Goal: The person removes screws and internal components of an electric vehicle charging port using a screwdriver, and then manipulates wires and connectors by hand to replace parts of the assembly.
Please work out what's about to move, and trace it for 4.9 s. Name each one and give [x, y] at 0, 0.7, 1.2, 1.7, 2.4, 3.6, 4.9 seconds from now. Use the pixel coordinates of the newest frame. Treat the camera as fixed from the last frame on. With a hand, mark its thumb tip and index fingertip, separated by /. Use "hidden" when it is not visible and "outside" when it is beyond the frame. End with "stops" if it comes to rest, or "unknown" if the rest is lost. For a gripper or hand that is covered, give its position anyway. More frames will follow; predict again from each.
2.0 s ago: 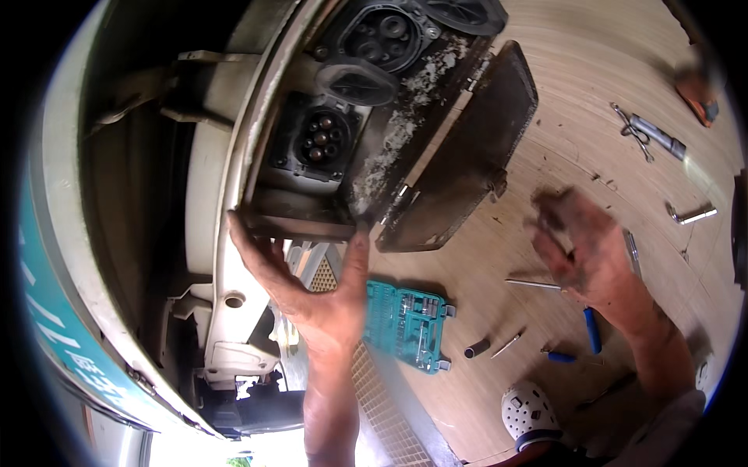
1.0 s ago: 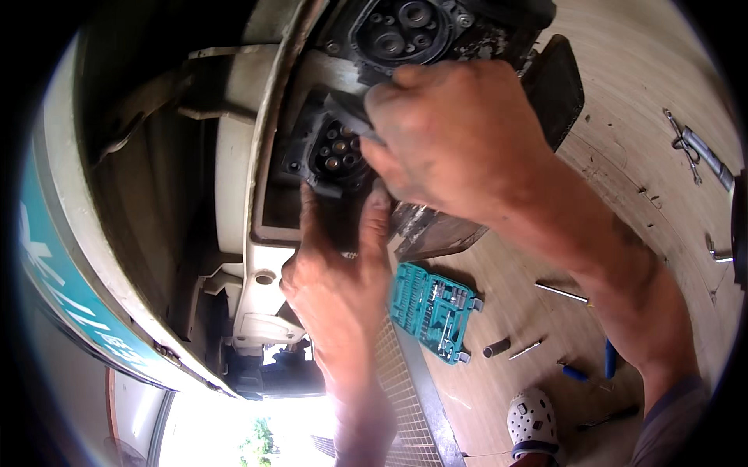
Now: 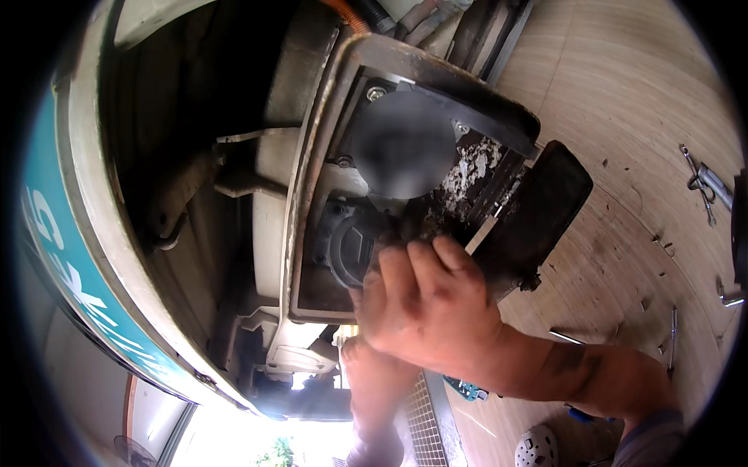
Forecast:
small black seven-pin charging socket: [346, 243] [343, 246] [343, 227] [341, 225] [347, 220] [348, 235] [353, 228]
small round grey hinged socket cap: [356, 249] [352, 249] [352, 220] [346, 214] [349, 215] [363, 219] [377, 179]
left hand: [413, 327]/[389, 305] [406, 329]/[395, 298] [395, 296]/[373, 256] [332, 303]/[277, 289] [352, 252]/[327, 252] [354, 258]/[305, 255] [339, 260]/[314, 244]
right hand: [392, 293]/[409, 294] [392, 293]/[397, 277] [396, 234]/[402, 229] [378, 252]/[382, 205] [385, 222]/[387, 198] [378, 249]/[389, 220] [361, 299]/[394, 262]

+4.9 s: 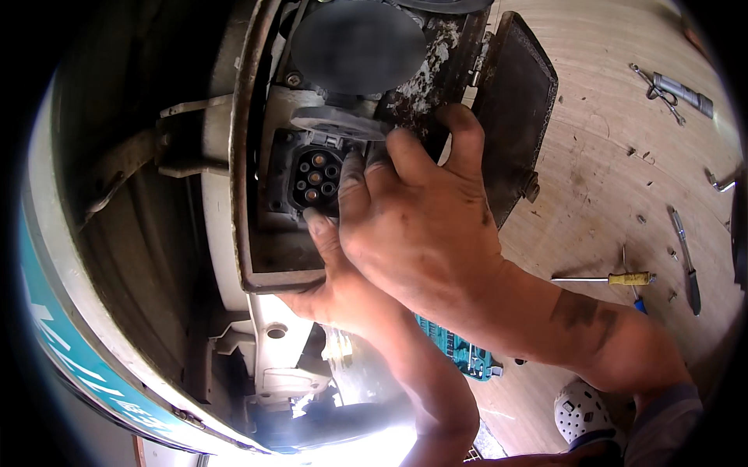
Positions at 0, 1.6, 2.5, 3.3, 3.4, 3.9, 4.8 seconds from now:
small black seven-pin charging socket: [314, 177] [300, 180] [298, 184] [306, 185] [307, 181] [312, 181] [292, 194]
left hand: [303, 216]/[273, 211] [312, 212]/[270, 220] [329, 202]/[267, 214] [348, 184]/[198, 255] [348, 186]/[203, 260] [346, 183]/[211, 245] [335, 179]/[207, 211]
right hand: [338, 261]/[368, 207] [340, 212]/[326, 162] [332, 223]/[307, 127] [353, 201]/[304, 113] [354, 203]/[300, 113] [373, 217]/[314, 114] [360, 231]/[305, 126]

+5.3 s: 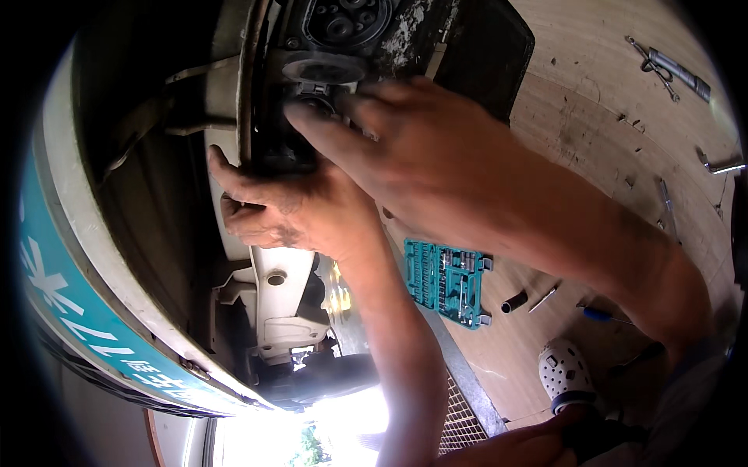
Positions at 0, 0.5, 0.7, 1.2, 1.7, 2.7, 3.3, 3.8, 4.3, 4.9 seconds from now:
small black seven-pin charging socket: [298, 132] [291, 110] [301, 106] [293, 123] [300, 126] [276, 139] [278, 143] [280, 140] [300, 133] [322, 126]
small metal screw: hidden [654, 219] [645, 214] [607, 196] [507, 160] hidden hidden hidden hidden hidden
left hand: [318, 125]/[211, 157] [317, 110]/[208, 141] [311, 112]/[209, 144] [326, 124]/[210, 161] [322, 133]/[207, 157] [318, 118]/[212, 152] [318, 120]/[217, 149] [330, 119]/[217, 152] [337, 139]/[237, 134] [339, 154]/[355, 125]
right hand: [385, 170]/[314, 106] [663, 187]/[649, 163] [658, 209]/[656, 195] [652, 270]/[647, 256] [525, 168]/[519, 144] [308, 103]/[311, 101] [301, 115]/[310, 111] [305, 108]/[318, 108] [312, 79]/[333, 79] [323, 71]/[343, 71]

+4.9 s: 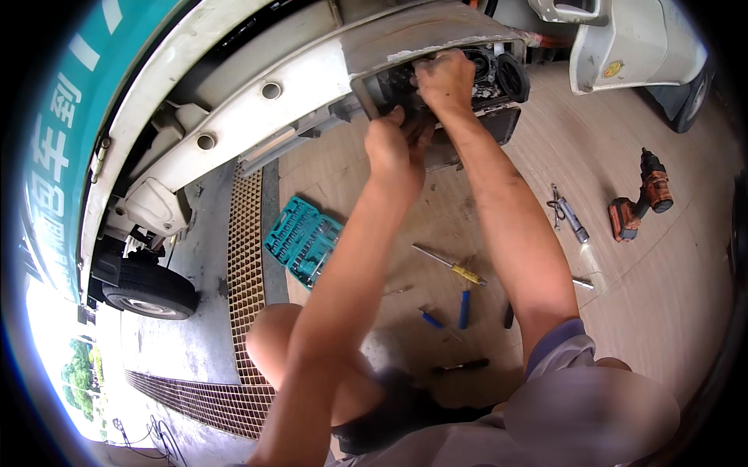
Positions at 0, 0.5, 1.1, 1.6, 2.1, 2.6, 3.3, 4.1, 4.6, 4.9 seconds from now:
left hand: [398, 104]/[410, 100] [391, 93]/[417, 93] [393, 87]/[424, 80] [398, 88]/[431, 76] [388, 89]/[435, 76] [384, 90]/[426, 72] [386, 91]/[418, 74] stops
right hand: [417, 60]/[422, 70] [430, 65]/[437, 71] [433, 67]/[442, 75] [430, 65]/[438, 75] [427, 68]/[431, 77] [416, 72]/[422, 76] [406, 75]/[412, 77] stops

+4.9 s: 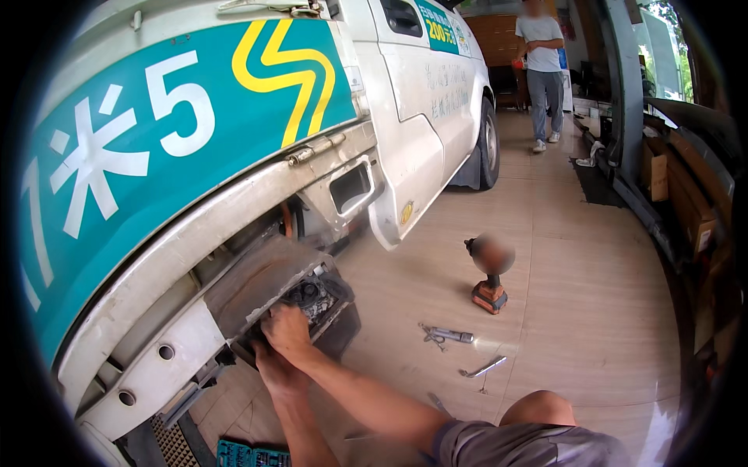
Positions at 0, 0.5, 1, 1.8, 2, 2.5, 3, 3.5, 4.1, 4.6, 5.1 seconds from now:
left hand: [254, 335]/[269, 310] [255, 335]/[271, 309] [258, 333]/[275, 308] [250, 337]/[271, 312] [253, 330]/[275, 304] [260, 327]/[279, 301] [267, 317]/[290, 290] [249, 325]/[270, 307] [242, 324]/[266, 312] [250, 314]/[274, 294] [246, 317]/[274, 300]
right hand: [264, 316]/[270, 316] [266, 317]/[273, 317] [270, 310]/[276, 311] [265, 314]/[273, 315] [267, 307]/[276, 307] [306, 282]/[312, 276] [300, 275]/[316, 271] [237, 307]/[245, 302] [257, 299]/[259, 299] [257, 297]/[259, 296] [377, 445]/[381, 441]

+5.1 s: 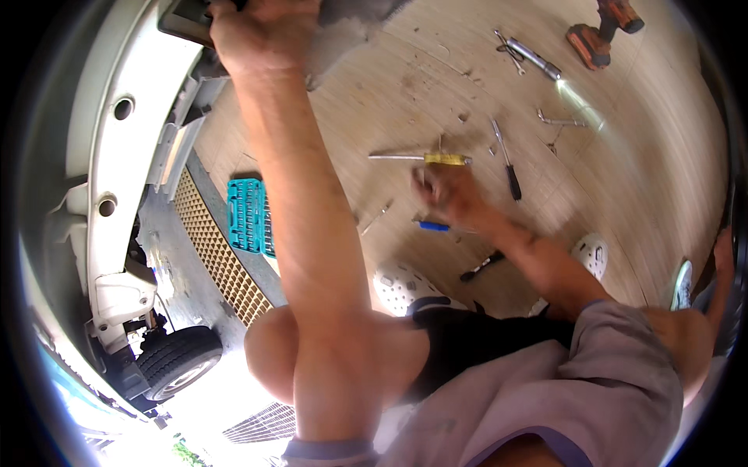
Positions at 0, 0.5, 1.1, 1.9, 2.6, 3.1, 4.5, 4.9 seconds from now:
small metal screw: hidden hidden hidden [286, 29] [272, 19] [264, 14] hidden hidden
left hand: outside [228, 20]/outside [237, 26]/outside [256, 79]/[269, 69] [319, 156]/[318, 145] [335, 147]/[335, 126] [308, 188]/[311, 156] [197, 86]/[146, 88]
right hand: [419, 176]/[426, 171] [423, 228]/[423, 222] [419, 205]/[421, 202] [293, 35]/[300, 26] [258, 22]/[271, 17] [273, 10]/[280, 7] [277, 27]/[282, 18] [269, 36]/[270, 33]

